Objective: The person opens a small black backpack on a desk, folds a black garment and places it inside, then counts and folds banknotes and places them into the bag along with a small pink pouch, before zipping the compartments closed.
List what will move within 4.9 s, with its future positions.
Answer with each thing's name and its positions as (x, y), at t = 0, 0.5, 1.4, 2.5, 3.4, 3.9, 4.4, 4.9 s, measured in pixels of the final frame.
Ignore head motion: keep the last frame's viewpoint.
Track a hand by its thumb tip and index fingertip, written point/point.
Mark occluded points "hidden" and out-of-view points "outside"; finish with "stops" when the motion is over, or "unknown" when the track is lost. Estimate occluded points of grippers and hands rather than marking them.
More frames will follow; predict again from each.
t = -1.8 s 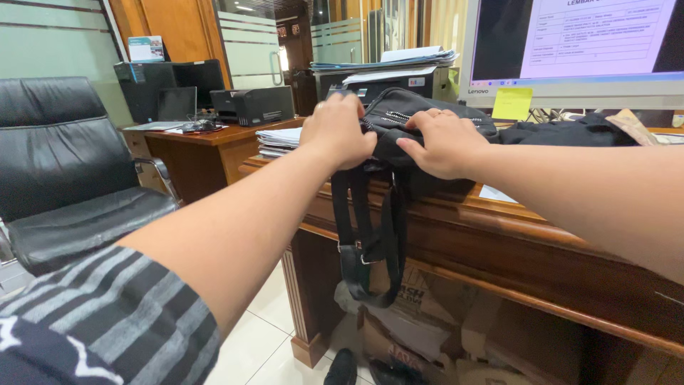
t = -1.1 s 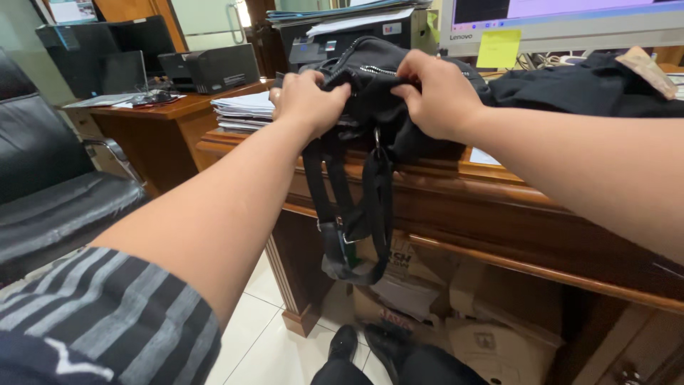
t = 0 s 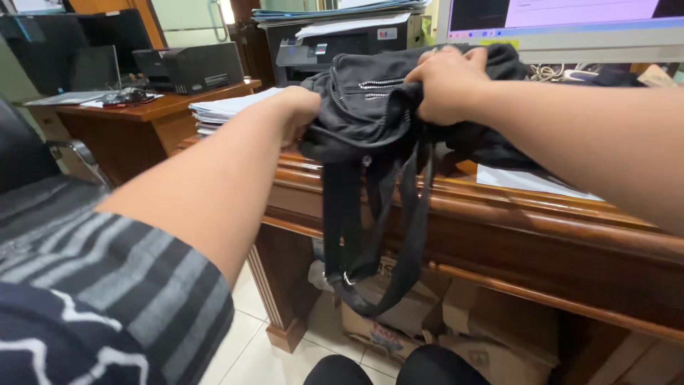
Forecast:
small black backpack: (379, 102) (418, 81) (482, 71) (450, 97) (410, 94) (403, 101) (419, 87) (424, 89)
left hand: (317, 109)/(316, 117) (332, 60)/(329, 71) (437, 21)/(400, 24) (370, 66)/(386, 104) (351, 65)/(308, 72) (363, 136)/(376, 117) outside (380, 24)/(396, 27)
right hand: (428, 114)/(409, 87) (465, 88)/(489, 35) (538, 14)/(494, 21) (509, 100)/(504, 82) (462, 92)/(478, 65) (475, 120)/(465, 90) (464, 113)/(466, 109) (451, 85)/(461, 54)

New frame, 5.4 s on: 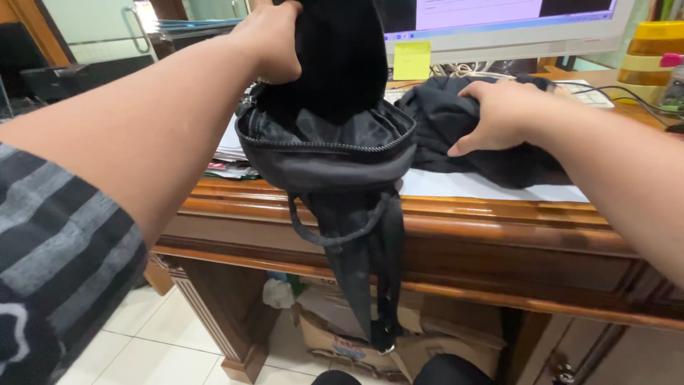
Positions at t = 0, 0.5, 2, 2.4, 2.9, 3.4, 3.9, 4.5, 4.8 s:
small black backpack: (326, 107) (337, 117) (308, 137) (270, 152) stops
black garment: (486, 134) (499, 116) (365, 79) (368, 123) (363, 89) (264, 114) outside outside outside
left hand: (279, 63)/(292, 5) (330, 152)/(339, 123) (319, 103)/(329, 104) (315, 49)/(282, 97) (211, 55)/(234, 55) (90, 89)/(127, 94) outside outside outside/(56, 273)
right hand: (459, 154)/(469, 96) (485, 87)/(481, 49) (355, 83)/(356, 58) (346, 85)/(323, 77) (453, 58)/(452, 50) (448, 85)/(460, 61) (267, 141)/(249, 125) (131, 165)/(104, 189) (120, 107)/(100, 149)

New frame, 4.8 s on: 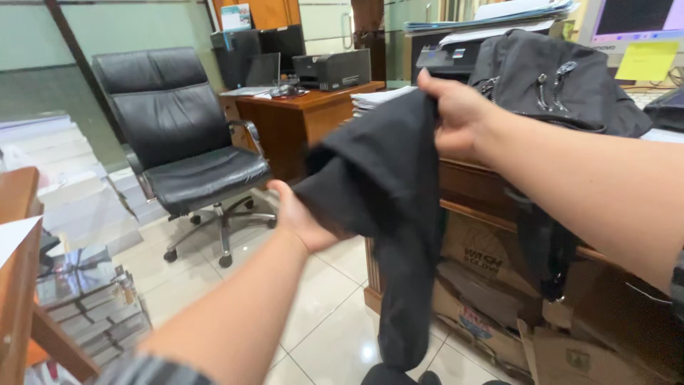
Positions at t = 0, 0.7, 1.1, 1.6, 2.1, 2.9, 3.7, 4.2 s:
black garment: (390, 187) (396, 210) (412, 201) (440, 230) (398, 219) (414, 222) (405, 258) (398, 237)
left hand: (272, 167)/(350, 167) (351, 107)/(355, 128) (354, 142)/(344, 155) (379, 144)/(392, 164) (361, 108)/(347, 125) (345, 116)/(346, 116) (367, 178)/(373, 162) (392, 133)/(383, 118)
right hand: (417, 76)/(396, 100) (450, 83)/(443, 93) (445, 84)/(434, 91) (463, 105)/(457, 110) (473, 103)/(471, 108) (465, 102)/(481, 59) (450, 179)/(437, 165) (417, 181)/(423, 185)

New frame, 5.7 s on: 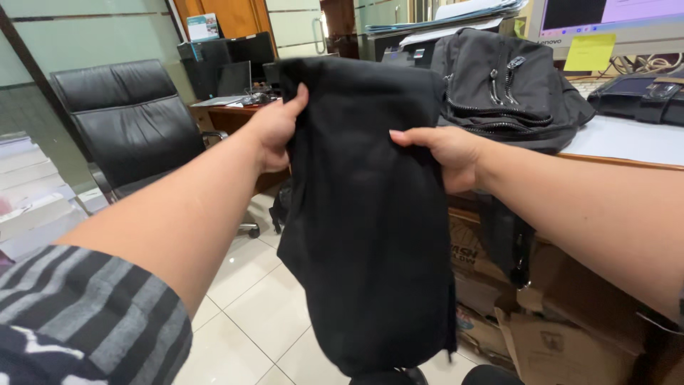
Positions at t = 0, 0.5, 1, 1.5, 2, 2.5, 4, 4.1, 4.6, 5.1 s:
black garment: (369, 214) (405, 237) (360, 220) (383, 207) (371, 200) (352, 203) (360, 225) (366, 227) (424, 208) (410, 231)
left hand: (306, 80)/(332, 95) (357, 233)/(366, 231) (314, 93)/(340, 99) (273, 130)/(337, 152) (301, 143)/(305, 145) (293, 131)/(289, 131) (284, 187)/(328, 169) (298, 188)/(337, 170) (361, 164)/(397, 173) (340, 165)/(408, 174)
right hand: (396, 134)/(378, 155) (424, 102)/(409, 126) (501, 80)/(414, 122) (422, 115)/(405, 135) (410, 103)/(393, 120) (413, 128)/(402, 143) (373, 169)/(383, 157) (390, 158)/(391, 177) (444, 160)/(418, 184) (397, 153)/(378, 191)

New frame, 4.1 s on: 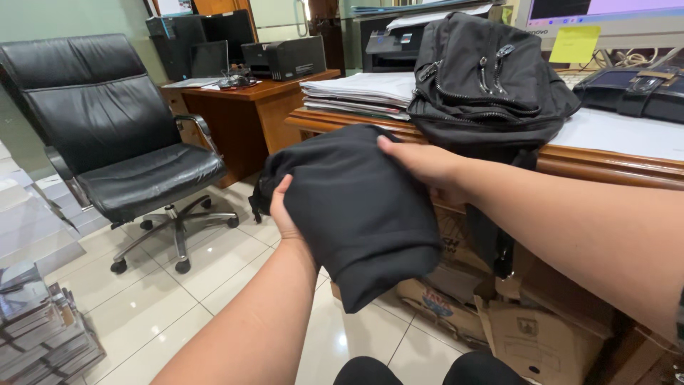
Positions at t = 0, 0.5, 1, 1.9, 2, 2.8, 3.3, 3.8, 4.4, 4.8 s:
small black backpack: (489, 81) (489, 81) (489, 81) (493, 66) (492, 72) (497, 108) (492, 87) (500, 91) (506, 82) (521, 91)
black garment: (358, 214) (418, 195) (404, 218) (562, 234) (596, 239) (492, 71) (488, 70) (496, 78) hidden hidden
left hand: (289, 173)/(329, 154) (354, 149)/(391, 159) (333, 149)/(403, 159) (461, 137)/(473, 118) (465, 136)/(484, 126) (453, 25)/(457, 19) (462, 5)/outside (467, 28)/(483, 3) (471, 94)/(497, 65) (499, 74)/(501, 47)
right hand: (384, 143)/(383, 163) (439, 145)/(411, 170) (392, 137)/(371, 177) (577, 159)/(554, 160) (598, 159)/(581, 161) (538, 59)/(513, 55) (515, 50)/(495, 55) (506, 63)/(490, 57) (512, 106)/(504, 106) (571, 86)/(554, 95)

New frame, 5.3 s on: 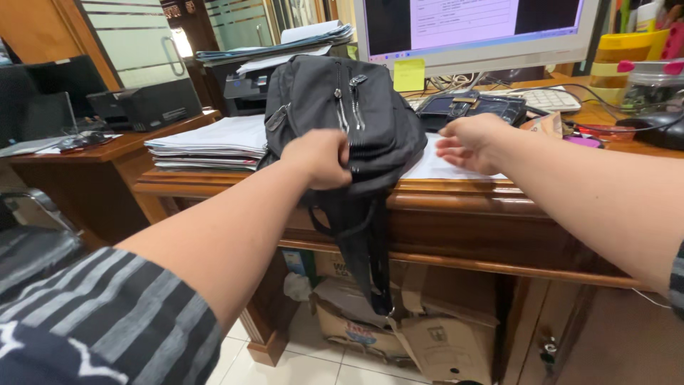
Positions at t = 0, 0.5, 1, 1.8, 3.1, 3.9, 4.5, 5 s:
dark navy wallet with buckle: (470, 110) (460, 109) (458, 113) (454, 112) (349, 136) (332, 136) (340, 137) hidden
left hand: (343, 169)/(340, 159) (356, 160)/(351, 148) (347, 158)/(338, 147) (356, 114)/(336, 117) (324, 97)/(296, 118) (328, 86)/(318, 100) (334, 84)/(323, 103) (365, 133)/(343, 138)
right hand: (445, 132)/(442, 137) (488, 123)/(498, 121) (516, 138)/(535, 137) (481, 92)/(484, 103) (401, 115)/(391, 130) (380, 123)/(375, 117) (387, 140)/(419, 145) (495, 133)/(502, 129)

